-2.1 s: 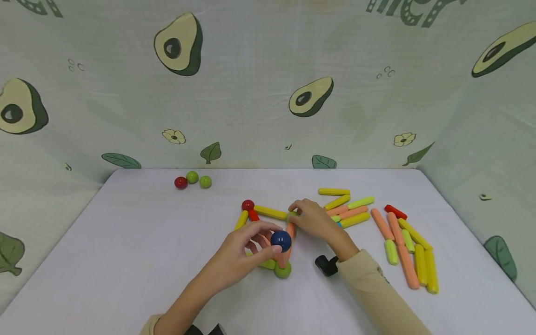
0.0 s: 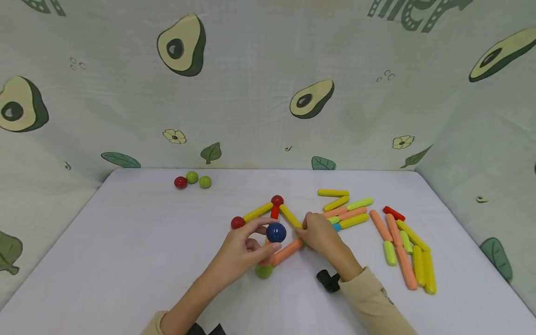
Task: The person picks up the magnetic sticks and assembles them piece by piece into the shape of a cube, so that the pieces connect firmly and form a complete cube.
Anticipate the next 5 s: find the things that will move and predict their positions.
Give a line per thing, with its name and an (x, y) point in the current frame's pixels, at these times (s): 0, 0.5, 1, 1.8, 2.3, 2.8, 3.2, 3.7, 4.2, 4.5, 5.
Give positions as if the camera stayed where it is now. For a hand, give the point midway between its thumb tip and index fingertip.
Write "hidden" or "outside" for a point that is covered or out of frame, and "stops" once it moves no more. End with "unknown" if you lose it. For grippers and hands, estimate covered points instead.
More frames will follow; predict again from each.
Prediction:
long orange magnetic stick: (381, 225) (381, 225) (381, 225) (381, 225) (380, 222) (379, 219) (356, 207) (292, 216) (279, 214) stops
left hand: (279, 237) (259, 229) (250, 217) (250, 217) (250, 218) (250, 217) (249, 216) (249, 219) (249, 219) (254, 215) (264, 216)
right hand: (302, 236) (305, 239) (323, 222) unknown

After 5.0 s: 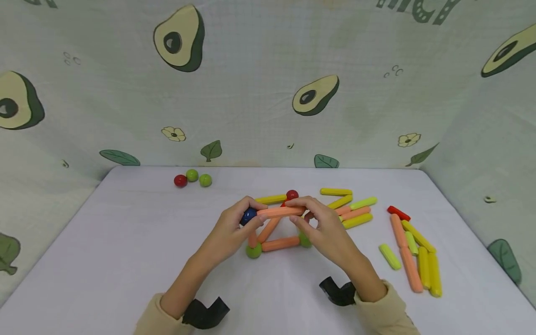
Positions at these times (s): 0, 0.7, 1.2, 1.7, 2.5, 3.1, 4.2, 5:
green magnetic ball: (205, 181) (205, 181) (205, 181) (205, 181) (205, 181) (206, 180) (246, 260) (270, 277)
left hand: (267, 217) (267, 219) (270, 218) (225, 184) (202, 179) (202, 180) (247, 266) (273, 287)

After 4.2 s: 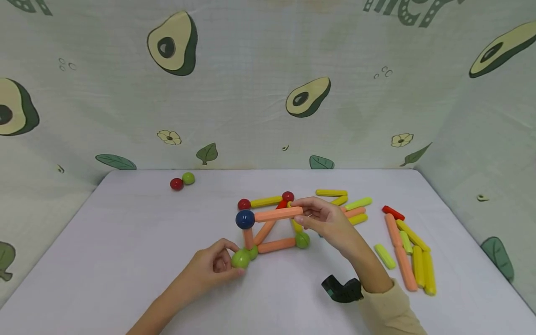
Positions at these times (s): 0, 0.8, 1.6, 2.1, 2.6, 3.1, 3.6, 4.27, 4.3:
green magnetic ball: (241, 260) (266, 277) (265, 279) (265, 279) (265, 279) (265, 279) (265, 276) (311, 210) (312, 209)
left hand: (242, 266) (269, 287) (252, 219) (258, 223) stops
right hand: (295, 214) (295, 214) (295, 214) (295, 214) (296, 213) (270, 263) (265, 283) (313, 212) (315, 211)

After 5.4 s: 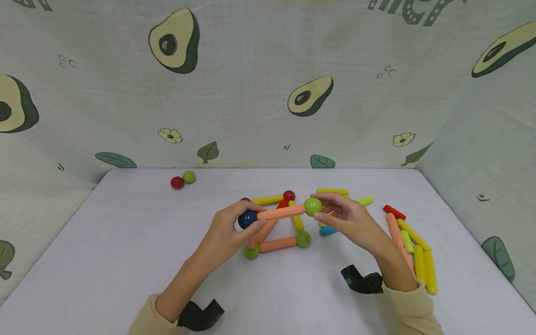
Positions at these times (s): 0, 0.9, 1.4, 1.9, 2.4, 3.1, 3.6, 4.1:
long orange magnetic stick: (408, 261) (408, 261) (411, 268) (409, 269) (408, 269) (358, 224) (306, 223) (307, 226)
right hand: (316, 208) (372, 229) (406, 257) unknown

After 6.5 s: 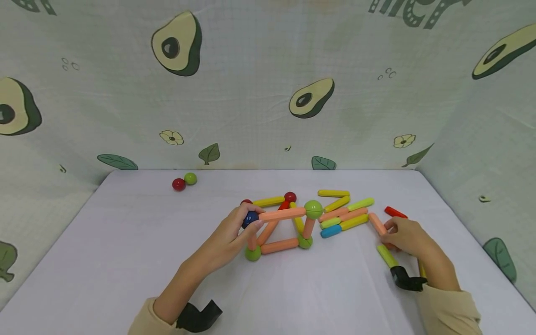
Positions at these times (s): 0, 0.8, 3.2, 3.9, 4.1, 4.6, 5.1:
long orange magnetic stick: (380, 228) (308, 241) (275, 230) (276, 231) (277, 231) (277, 231) (273, 230)
short light green magnetic stick: (387, 256) (387, 256) (363, 253) (300, 245) (300, 245) (296, 241) (292, 237)
right hand: (388, 237) (312, 250) (367, 260) (300, 252) (300, 251) (298, 247) (295, 241)

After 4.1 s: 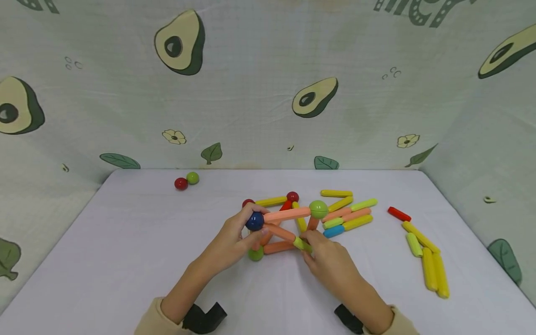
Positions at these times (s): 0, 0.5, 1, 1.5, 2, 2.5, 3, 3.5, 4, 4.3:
magnetic stick and ball frame: (276, 226) (276, 226) (276, 226) (275, 227) (275, 229) (264, 237) (258, 242) (259, 242) (267, 231) (272, 225)
long orange magnetic stick: (286, 215) (287, 215) (284, 215) (284, 215) (283, 218) (261, 224) (229, 229) (230, 229) (240, 211) (246, 198)
green magnetic ball: (318, 209) (319, 211) (316, 211) (316, 211) (316, 215) (291, 240) (242, 260) (241, 260) (240, 240) (243, 223)
long orange magnetic stick: (313, 224) (314, 225) (312, 224) (311, 228) (311, 232) (288, 259) (248, 276) (247, 276) (247, 257) (249, 241)
long orange magnetic stick: (281, 232) (280, 232) (276, 230) (277, 230) (275, 232) (253, 234) hidden hidden hidden hidden
short light green magnetic stick: (303, 246) (299, 241) (295, 238) (296, 238) (296, 240) (273, 258) (265, 255) (258, 253) (251, 251) (254, 235)
left hand: (269, 226) (269, 226) (267, 225) (266, 227) (258, 223) (238, 212) (223, 202) (223, 200) (241, 182) (252, 171)
right hand: (303, 252) (301, 247) (297, 242) (318, 248) (310, 247) (287, 278) (253, 290) (288, 239) (300, 243) (304, 239)

